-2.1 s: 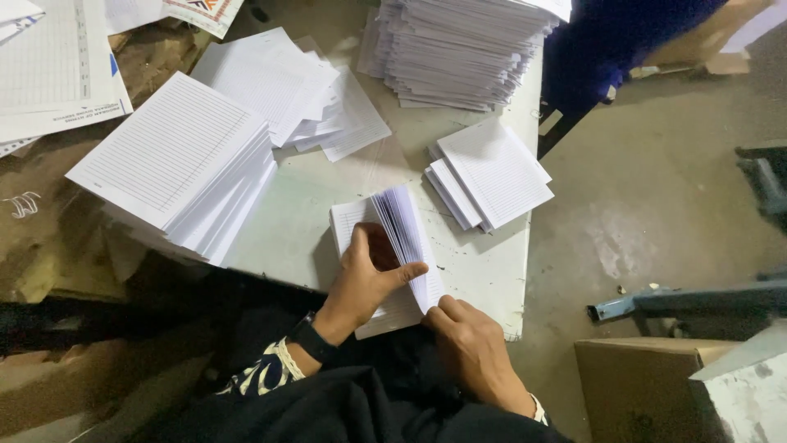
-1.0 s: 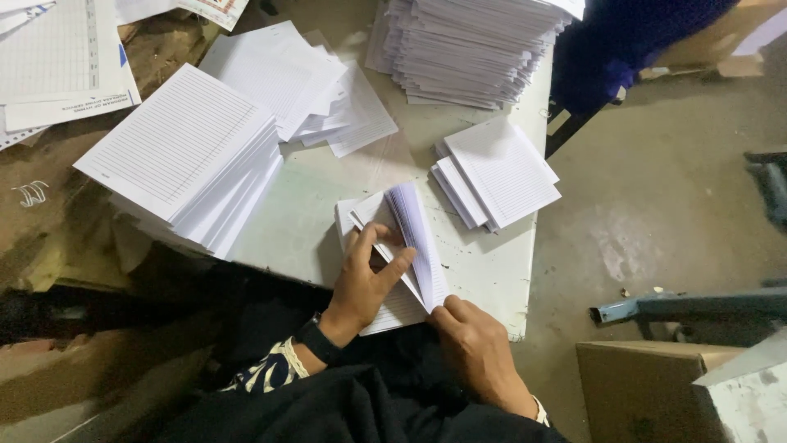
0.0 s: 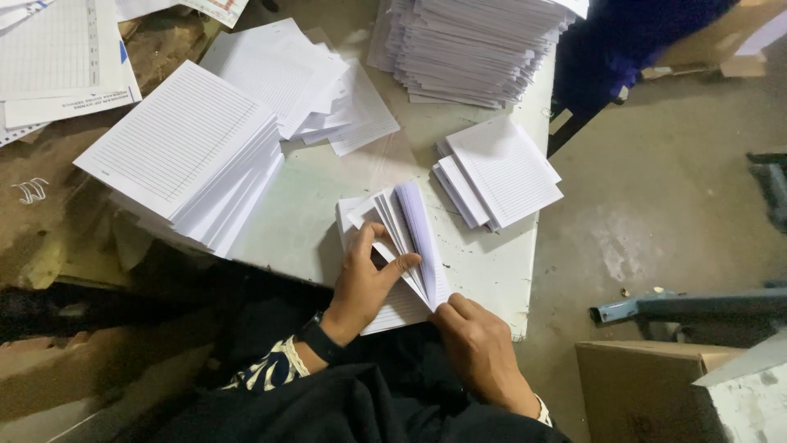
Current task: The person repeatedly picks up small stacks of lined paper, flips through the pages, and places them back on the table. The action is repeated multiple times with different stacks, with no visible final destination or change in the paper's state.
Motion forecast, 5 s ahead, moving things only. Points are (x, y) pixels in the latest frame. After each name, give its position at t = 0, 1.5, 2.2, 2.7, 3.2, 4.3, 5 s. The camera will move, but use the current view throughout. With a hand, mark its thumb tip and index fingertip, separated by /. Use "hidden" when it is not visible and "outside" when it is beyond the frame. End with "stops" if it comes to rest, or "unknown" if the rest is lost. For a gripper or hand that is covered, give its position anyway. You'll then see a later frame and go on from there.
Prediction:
left hand: (418, 257)/(392, 244) (424, 258)/(393, 234) (408, 250)/(361, 196) (420, 255)/(392, 232) (414, 253)/(392, 235) (414, 253)/(390, 236) (417, 255)/(389, 226)

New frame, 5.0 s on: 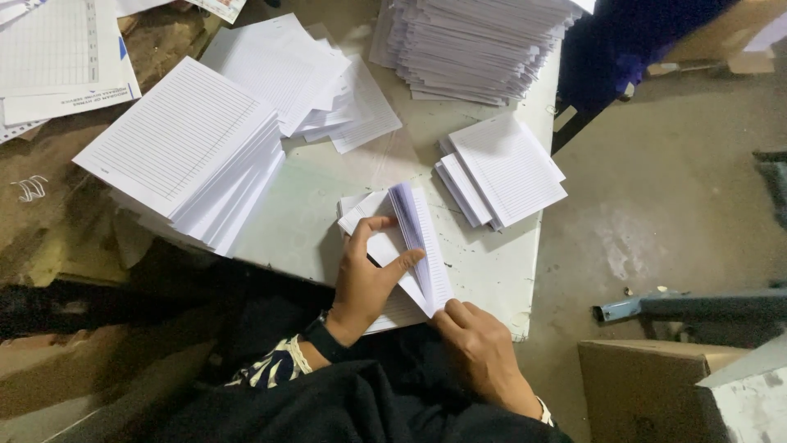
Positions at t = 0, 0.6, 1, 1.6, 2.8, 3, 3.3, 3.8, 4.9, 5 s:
left hand: (419, 253)/(392, 223) (414, 251)/(391, 225) (397, 247)/(379, 209) (413, 251)/(390, 225) (410, 249)/(390, 222) (410, 249)/(390, 222) (398, 246)/(395, 225) (414, 250)/(395, 227) (396, 248)/(370, 207) (405, 249)/(361, 199)
right hand: (445, 321)/(444, 328) (441, 318)/(439, 320) (441, 320)/(442, 324) (445, 320)/(443, 328) (444, 321)/(447, 333) (440, 321)/(440, 323) (442, 318)/(441, 325) (441, 320)/(440, 326) (428, 335)/(441, 272) (439, 326)/(435, 281)

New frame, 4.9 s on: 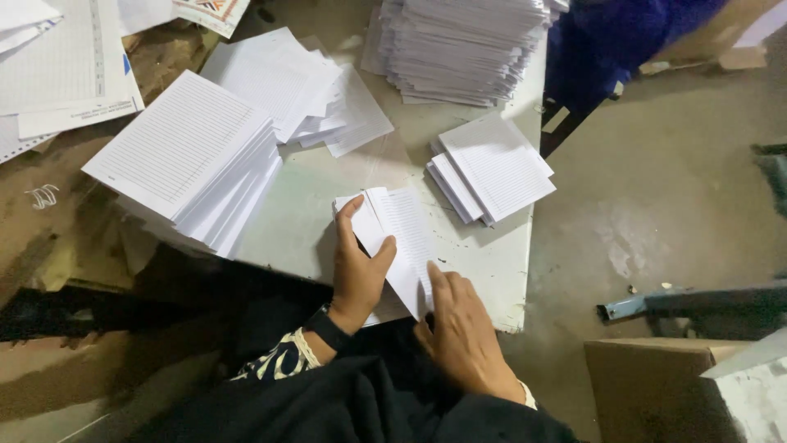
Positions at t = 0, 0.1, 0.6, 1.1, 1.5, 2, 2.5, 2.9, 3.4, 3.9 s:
thin bundle of lined paper: (396, 249) (391, 242) (379, 246) (387, 244) (396, 248) (378, 264) (376, 271) (379, 270) (378, 269) (379, 262)
left hand: (388, 239)/(363, 200) (396, 238)/(354, 193) (405, 274)/(412, 261) (411, 281)/(408, 267) (423, 277)/(416, 270) (423, 274)/(400, 276) (417, 276)/(400, 275) (421, 278)/(403, 275) (414, 273)/(402, 274) (321, 219)/(319, 216)
right hand: (422, 324)/(433, 263) (431, 314)/(426, 270) (432, 273)/(434, 241) (483, 289)/(509, 279) (524, 274)/(537, 273) (523, 276)/(532, 277) (519, 283)/(528, 284) (523, 290)/(534, 287) (525, 287)/(542, 280) (446, 280)/(446, 265)

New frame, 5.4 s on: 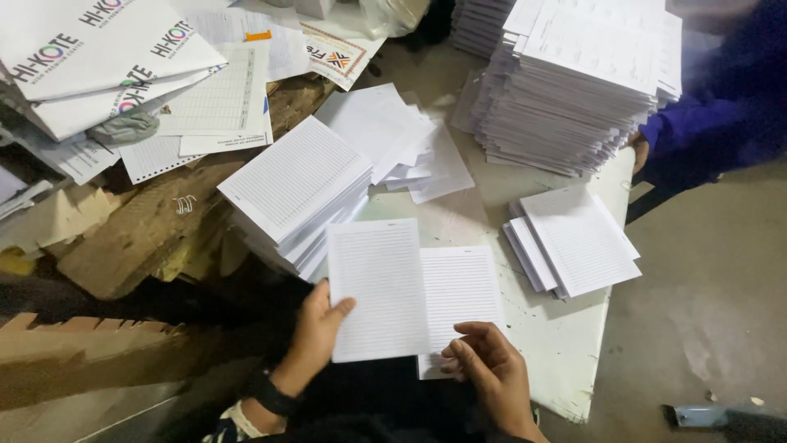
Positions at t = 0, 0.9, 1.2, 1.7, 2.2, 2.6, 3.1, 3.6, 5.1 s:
thin bundle of lined paper: (376, 289) (370, 279) (368, 277) stops
left hand: (353, 301)/(352, 286) (352, 284)/(334, 257) (350, 287)/(330, 251) (485, 313)/(481, 308) (474, 297)/(471, 299) (468, 291)/(468, 290) (468, 284)/(468, 284) (470, 285)/(467, 280) (492, 310)/(458, 253)
right hand: (456, 344)/(455, 333) (502, 366)/(512, 365) (502, 366)/(513, 372) (499, 366)/(515, 378) (502, 357)/(518, 376) (490, 361)/(502, 369) (492, 365)/(513, 377) (485, 371)/(504, 383) (489, 374)/(504, 385)

